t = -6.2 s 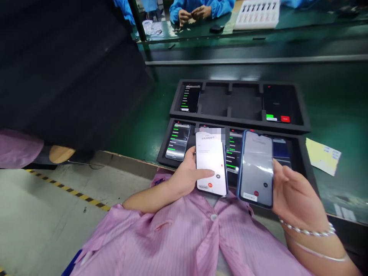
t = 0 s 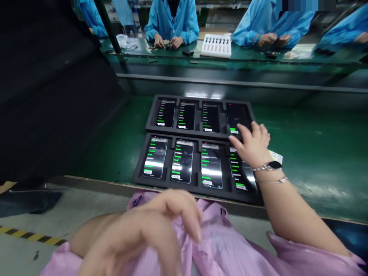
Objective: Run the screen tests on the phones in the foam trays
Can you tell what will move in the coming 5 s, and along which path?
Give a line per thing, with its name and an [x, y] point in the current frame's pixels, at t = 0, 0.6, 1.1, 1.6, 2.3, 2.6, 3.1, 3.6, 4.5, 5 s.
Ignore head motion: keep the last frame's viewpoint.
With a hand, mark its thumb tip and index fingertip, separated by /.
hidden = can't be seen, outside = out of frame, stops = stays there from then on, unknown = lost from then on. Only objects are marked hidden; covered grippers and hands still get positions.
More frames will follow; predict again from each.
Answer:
left hand: outside/[187, 275] [169, 190]/[168, 176] [179, 188]/[173, 169] [180, 176]/[174, 158] [157, 165]/[148, 151] [156, 165]/[148, 151] [158, 165]/[146, 148] [192, 171]/[191, 157] unknown
right hand: [231, 137]/[238, 127] [214, 193]/[216, 179] [211, 190]/[213, 175] [206, 183]/[214, 163] [214, 183]/[227, 159] [236, 181]/[251, 163] [239, 180]/[253, 163] [201, 174]/[204, 166] [240, 172]/[250, 160] [232, 171]/[236, 168]

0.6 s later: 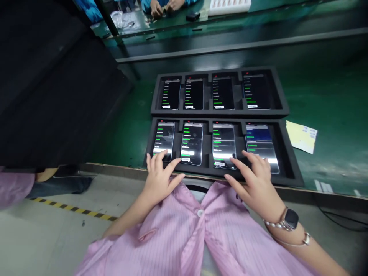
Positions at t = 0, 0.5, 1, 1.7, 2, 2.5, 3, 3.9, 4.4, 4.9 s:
left hand: [180, 172]/[178, 159] [190, 170]/[183, 152] [191, 159]/[183, 141] [166, 149]/[157, 137] [166, 149]/[157, 136] [167, 149]/[154, 133] [204, 153]/[202, 139] unknown
right hand: [228, 174]/[230, 160] [224, 171]/[227, 156] [219, 164]/[228, 144] [228, 164]/[243, 137] [255, 161]/[275, 141] [259, 159]/[278, 140] [214, 156]/[216, 147] [259, 151]/[273, 137] [249, 151]/[256, 147] [250, 150]/[257, 144]

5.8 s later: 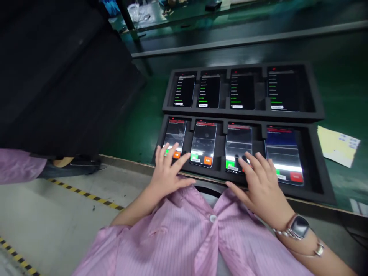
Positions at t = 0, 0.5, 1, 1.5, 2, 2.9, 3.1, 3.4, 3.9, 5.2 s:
left hand: [193, 176]/[186, 154] [168, 162]/[162, 149] [195, 162]/[192, 147] [185, 155]/[176, 138] [173, 152]/[167, 140] [173, 142]/[163, 129] [167, 146]/[160, 139] [158, 151]/[157, 144] [149, 147]/[148, 139] unknown
right hand: [229, 182]/[235, 160] [266, 189]/[302, 169] [243, 174]/[251, 154] [232, 172]/[237, 153] [273, 176]/[290, 159] [295, 160]/[320, 143] [303, 167]/[324, 156] [334, 176]/[331, 167] outside/[363, 170] [313, 156]/[314, 147]

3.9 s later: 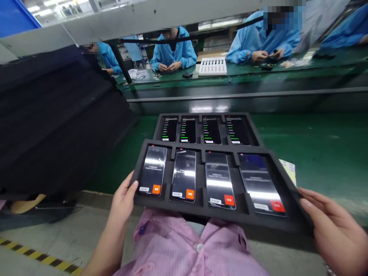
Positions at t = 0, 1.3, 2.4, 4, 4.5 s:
right hand: [296, 195]/[294, 189] [265, 179]/[266, 172] [254, 148]/[260, 146] unknown

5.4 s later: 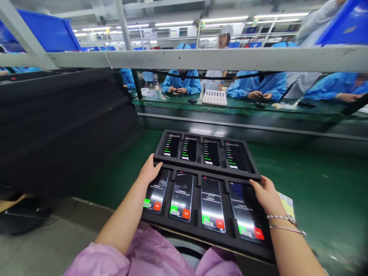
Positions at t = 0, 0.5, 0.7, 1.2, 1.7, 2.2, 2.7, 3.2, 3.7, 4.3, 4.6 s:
left hand: [160, 163]/[156, 155] [160, 162]/[156, 155] [159, 163]/[156, 155] [157, 161]/[152, 151] [170, 228]/[170, 208] [144, 209]/[142, 195] [141, 210]/[141, 204] [141, 209]/[140, 196] [141, 209]/[141, 195] [173, 232]/[170, 209] [178, 199]/[174, 184]
right hand: [249, 177]/[254, 175] [248, 179]/[253, 176] [248, 179]/[253, 176] [250, 180]/[262, 175] [207, 240]/[208, 215] [225, 233]/[231, 208] [219, 242]/[220, 216] [204, 240]/[207, 214] [233, 249]/[243, 222] [214, 237]/[217, 218] [209, 204]/[216, 193]

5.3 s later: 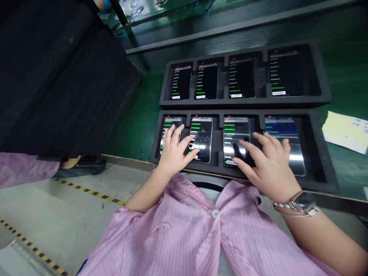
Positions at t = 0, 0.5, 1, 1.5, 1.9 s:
left hand: [198, 151]/[192, 139] [197, 147]/[188, 125] [201, 150]/[193, 131] stops
right hand: [236, 159]/[240, 144] [250, 148]/[260, 130] [231, 156]/[242, 134] unknown

